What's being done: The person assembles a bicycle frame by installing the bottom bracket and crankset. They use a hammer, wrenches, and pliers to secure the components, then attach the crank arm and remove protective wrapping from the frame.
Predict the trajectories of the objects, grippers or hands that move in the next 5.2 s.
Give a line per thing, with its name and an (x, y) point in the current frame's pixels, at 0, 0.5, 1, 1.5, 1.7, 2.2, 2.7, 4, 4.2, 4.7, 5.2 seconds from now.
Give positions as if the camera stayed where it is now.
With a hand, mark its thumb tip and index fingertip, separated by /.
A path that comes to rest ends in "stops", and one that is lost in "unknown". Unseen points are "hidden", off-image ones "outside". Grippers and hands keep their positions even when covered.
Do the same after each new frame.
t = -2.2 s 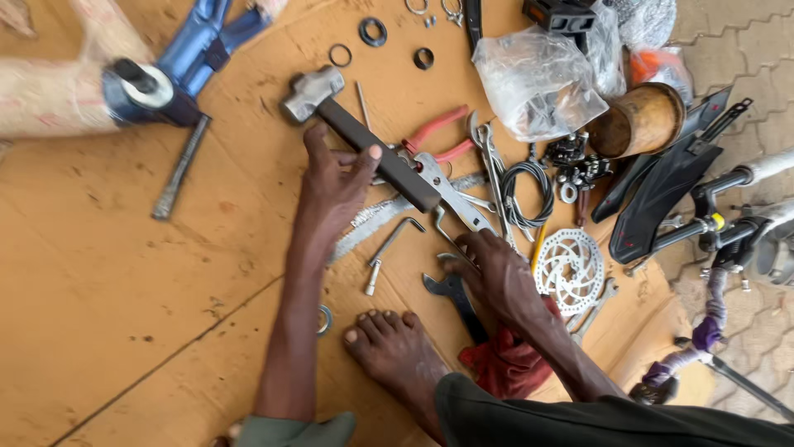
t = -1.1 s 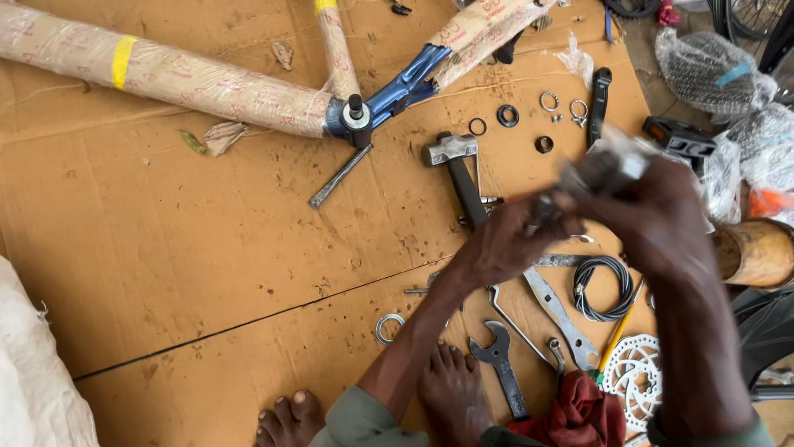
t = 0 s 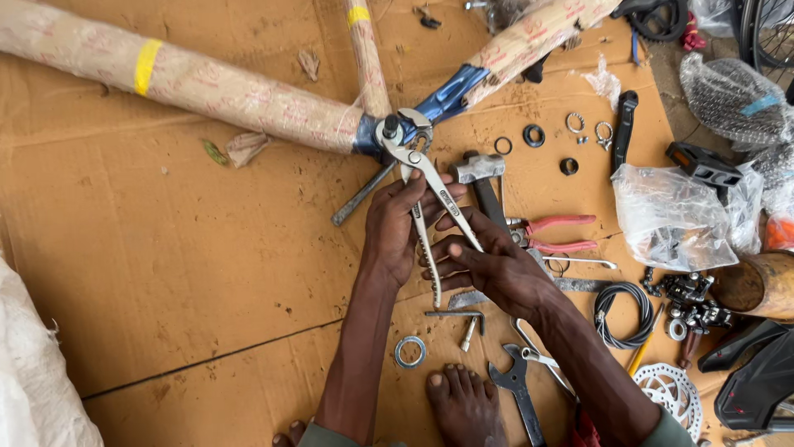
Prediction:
silver slip-joint pliers: (424, 189) (418, 184) (383, 101) (294, 31) (301, 79) (316, 72) (293, 79) (383, 240) stops
silver lock ring: (409, 351) (409, 351) (409, 351) (409, 351) (409, 351) (409, 351) (409, 351) (366, 258) (360, 127) (355, 129) (352, 132)
left hand: (417, 169)/(445, 177) (414, 167)/(442, 175) (302, 111)/(294, 57) (270, 102)/(270, 57) (281, 123)/(271, 71) (263, 111)/(255, 68) (262, 126)/(259, 76) (293, 118)/(289, 96) (296, 106)/(289, 97) (297, 116)/(286, 98) (297, 114)/(287, 97)
right hand: (449, 248)/(437, 227) (458, 220)/(432, 228) (409, 197)/(439, 221) (293, 185)/(319, 195) (277, 201)/(293, 221) (355, 205)/(390, 217) (295, 209)/(312, 228) (368, 288)/(362, 245) (356, 159)/(355, 113) (340, 159)/(345, 112) (335, 167)/(372, 170)

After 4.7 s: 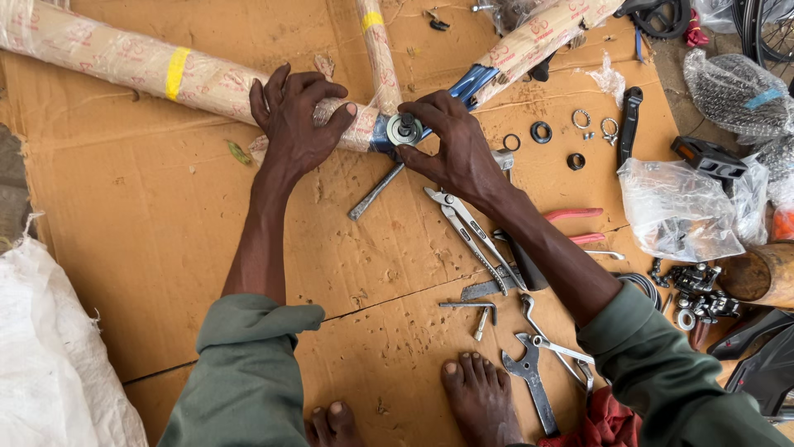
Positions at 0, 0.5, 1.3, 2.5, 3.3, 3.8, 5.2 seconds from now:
steel chisel: (376, 190) (376, 190) (376, 190) (376, 190) (403, 219) (447, 221) (443, 223)
left hand: (354, 117)/(343, 101) (355, 116)/(343, 100) (374, 103)/(379, 104) (432, 163)/(392, 92) (425, 154)/(410, 108) (430, 156)/(435, 95) (429, 159)/(433, 107)
right hand: (402, 156)/(406, 112) (397, 164)/(431, 167) (471, 139)/(452, 130) (420, 196)/(414, 167) (437, 235)/(430, 222) (459, 227)/(463, 209) (457, 225)/(456, 205)

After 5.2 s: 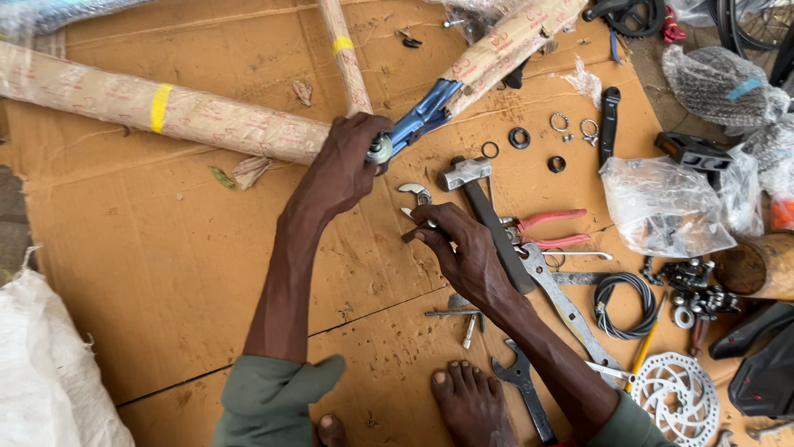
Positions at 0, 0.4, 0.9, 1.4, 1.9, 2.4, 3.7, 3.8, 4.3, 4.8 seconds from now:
black-handled steel hammer: (490, 220) (490, 220) (490, 220) (490, 220) hidden hidden (532, 202) (531, 199) (661, 192) (528, 223)
steel chisel: (419, 232) (414, 233) (420, 229) (460, 146) (421, 151) (419, 145) (439, 141) (440, 141) (439, 148) (443, 165)
left hand: (390, 171)/(390, 121) (383, 164)/(381, 132) (407, 172)/(392, 127) (385, 173)/(385, 104) (469, 163)/(463, 122) (456, 150)/(453, 132) (452, 155)/(453, 138) (452, 154)/(453, 136) (454, 157)/(455, 139) (446, 171)/(452, 153)
right hand: (417, 234)/(417, 214) (413, 235)/(411, 215) (418, 232)/(418, 213) (487, 136)/(488, 131) (476, 131)/(475, 132) (479, 129)/(477, 135) (530, 194)/(539, 181) (526, 189)/(537, 169) (664, 156)/(674, 161) (502, 204)/(522, 193)

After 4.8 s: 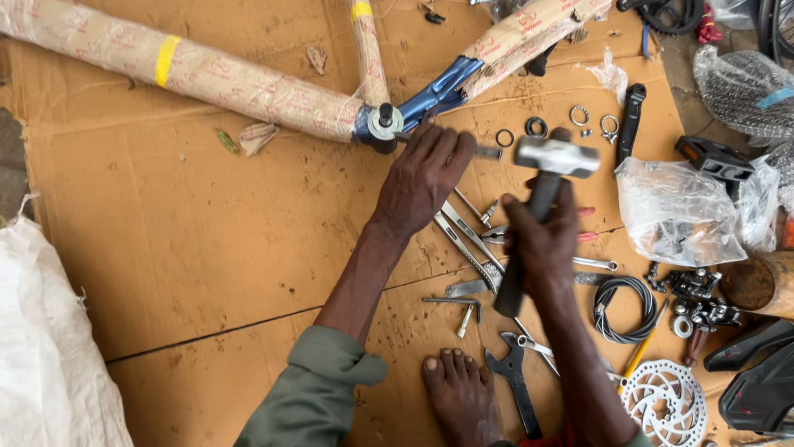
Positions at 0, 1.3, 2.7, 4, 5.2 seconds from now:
black-handled steel hammer: (536, 217) (648, 279) (580, 260) (472, 260) (472, 260)
steel chisel: (452, 145) (444, 162) (438, 158) (434, 168) (434, 168)
black crank arm: (629, 123) (629, 123) (629, 123) (629, 123) (450, 162)
wrapped blue bicycle frame: (356, 122) (356, 122) (356, 122) (340, 114) (350, 121)
left hand: (454, 157)/(462, 138) (438, 168)/(445, 153) (431, 165)/(439, 150) (451, 79)/(439, 54) (407, 124)/(415, 155)
right hand: (508, 197)/(529, 187) (624, 261)/(643, 242) (537, 226)/(525, 228) (641, 156)/(642, 148) (476, 205)/(463, 193)

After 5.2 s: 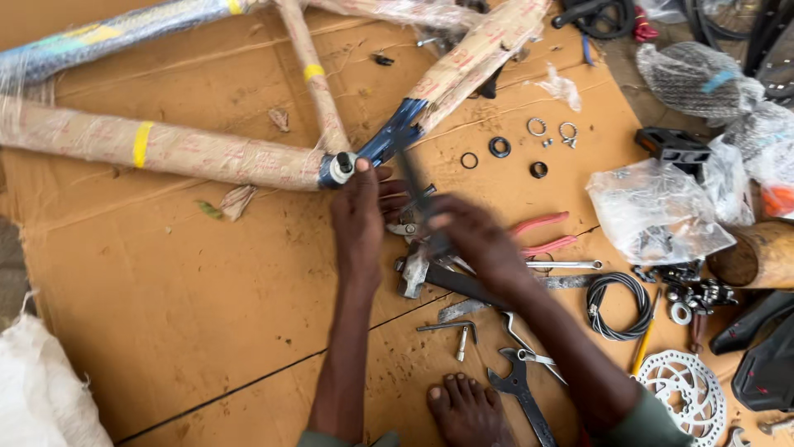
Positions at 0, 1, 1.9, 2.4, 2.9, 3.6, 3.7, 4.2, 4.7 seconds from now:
black crank arm: (416, 192) (347, 222) (304, 155) stops
wrapped blue bicycle frame: (319, 170) (313, 167) (313, 167) (313, 167) (289, 135) (270, 109) (272, 108) (285, 121) (288, 130)
left hand: (367, 165)/(381, 192) (339, 175)/(357, 192) (366, 216)/(375, 222) (367, 184)/(358, 179) (381, 111)/(382, 100) (377, 75)/(374, 67) (378, 75)/(374, 68) (388, 92)/(379, 87) (392, 101)/(384, 93)
right hand: (447, 229)/(434, 219) (360, 246)/(348, 248) (480, 162)/(474, 165) (455, 88)/(449, 82) (468, 62)/(461, 57) (417, 33)/(415, 15) (409, 38)/(408, 17) (445, 26)/(438, 16) (419, 59)/(420, 33)

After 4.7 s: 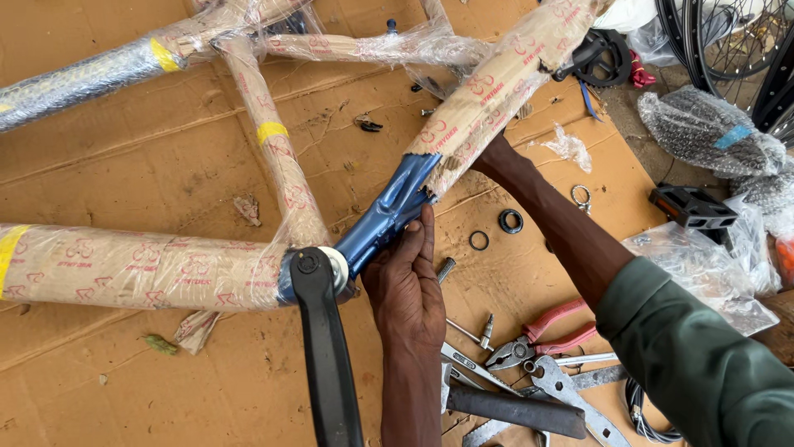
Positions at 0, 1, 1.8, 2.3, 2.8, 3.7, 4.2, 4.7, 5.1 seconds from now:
black crank arm: (326, 363) (326, 363) (326, 363) (326, 363) (326, 363) (326, 363) (370, 426) (363, 432) (360, 431)
wrapped blue bicycle frame: (277, 276) (308, 319) stops
silver cotter pin: hidden hidden (505, 392) (509, 381) (509, 378) (492, 355) (383, 336) (370, 338) (370, 336)
silver cotter pin: hidden (499, 297) (497, 275) stops
small silver nut: hidden hidden (512, 386) (516, 375) (518, 367) (533, 363) (542, 360) stops
left hand: (416, 225)/(402, 211) (434, 271)/(420, 263) (499, 389)/(496, 387) (499, 378)/(500, 373) (500, 379)/(499, 375) (489, 388)/(487, 382) (323, 351)/(327, 353) (348, 344)/(371, 367) (348, 344)/(366, 363)
right hand: (428, 139)/(427, 107) (510, 314)/(504, 295) (524, 394)/(522, 368) (524, 386)/(501, 361) (527, 365)/(512, 359) (494, 355)/(482, 354) (405, 341)/(396, 325) (378, 342)/(369, 328) (384, 337)/(376, 322)

